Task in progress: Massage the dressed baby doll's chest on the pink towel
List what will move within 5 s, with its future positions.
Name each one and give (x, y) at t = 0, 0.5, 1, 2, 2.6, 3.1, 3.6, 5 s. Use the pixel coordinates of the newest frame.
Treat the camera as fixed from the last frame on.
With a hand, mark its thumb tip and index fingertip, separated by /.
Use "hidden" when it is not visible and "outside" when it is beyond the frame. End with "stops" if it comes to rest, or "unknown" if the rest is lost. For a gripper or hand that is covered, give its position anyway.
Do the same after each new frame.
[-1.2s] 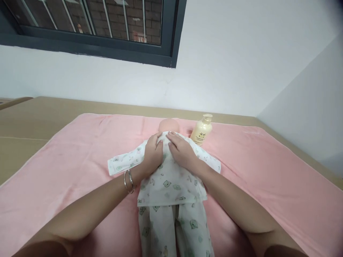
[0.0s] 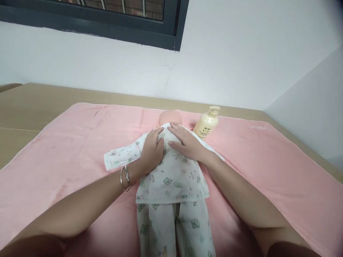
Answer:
left hand: (160, 139)/(164, 129) (160, 139)/(165, 129) (160, 139)/(164, 130) (160, 139)/(166, 131) (160, 139)/(165, 132) (159, 139)/(165, 132) (164, 137)/(165, 129) (167, 145)/(168, 134)
right hand: (167, 143)/(165, 128) (167, 140)/(166, 127) (170, 140)/(170, 124) (168, 144)/(166, 132) (168, 146)/(168, 133) (165, 149)/(164, 135) (166, 154)/(167, 136) (174, 144)/(179, 135)

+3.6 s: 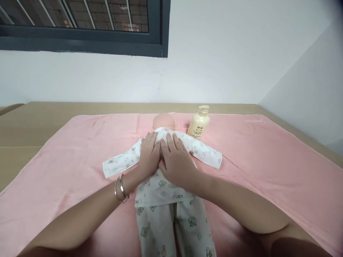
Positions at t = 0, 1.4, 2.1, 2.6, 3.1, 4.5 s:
left hand: (158, 141)/(159, 132) (161, 148)/(163, 137) (161, 145)/(162, 134) (162, 150)/(163, 139) (163, 151)/(162, 137) (157, 144)/(160, 134)
right hand: (161, 157)/(161, 139) (168, 146)/(173, 137) (167, 148)/(169, 135) (168, 146)/(169, 133) (169, 141)/(172, 130) (171, 138)/(168, 119)

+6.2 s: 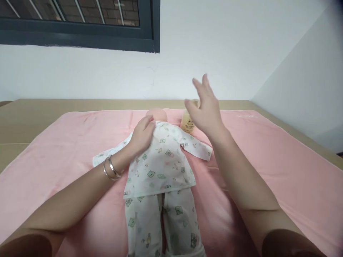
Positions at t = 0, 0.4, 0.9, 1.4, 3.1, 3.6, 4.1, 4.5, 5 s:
left hand: (153, 121)/(156, 117) (166, 72)/(177, 75) unknown
right hand: (188, 100)/(189, 77) (182, 103)/(184, 87) (185, 104)/(181, 101) (187, 104)/(182, 101) (115, 121)/(122, 93) (81, 191)/(116, 120) (110, 198)/(95, 144) (152, 141)/(141, 132) (153, 141)/(156, 128)

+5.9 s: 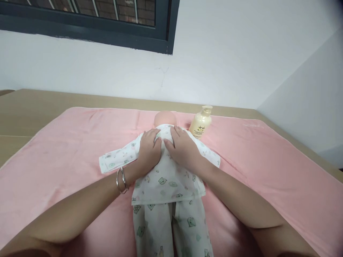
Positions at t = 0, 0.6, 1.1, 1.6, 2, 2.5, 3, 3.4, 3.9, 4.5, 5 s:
left hand: (158, 139)/(162, 132) (161, 139)/(161, 133) (161, 142)/(164, 137) (163, 143)/(161, 134) (162, 141)/(161, 133) (161, 137)/(160, 133) stops
right hand: (165, 141)/(170, 128) (168, 140)/(171, 129) (168, 142)/(172, 130) (169, 137)/(168, 129) (167, 139)/(170, 128) (167, 143)/(168, 132) (167, 138)/(169, 128) (166, 147)/(166, 134) (166, 145)/(164, 133) (166, 140)/(164, 130) (164, 148)/(163, 134)

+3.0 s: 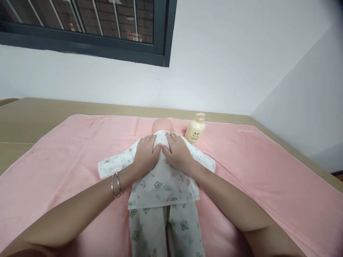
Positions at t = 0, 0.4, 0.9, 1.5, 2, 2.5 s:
right hand: (164, 144)/(166, 134) (162, 152)/(164, 140) (163, 151)/(161, 139) (163, 145)/(161, 136) (161, 153)/(160, 140) (161, 151)/(160, 139)

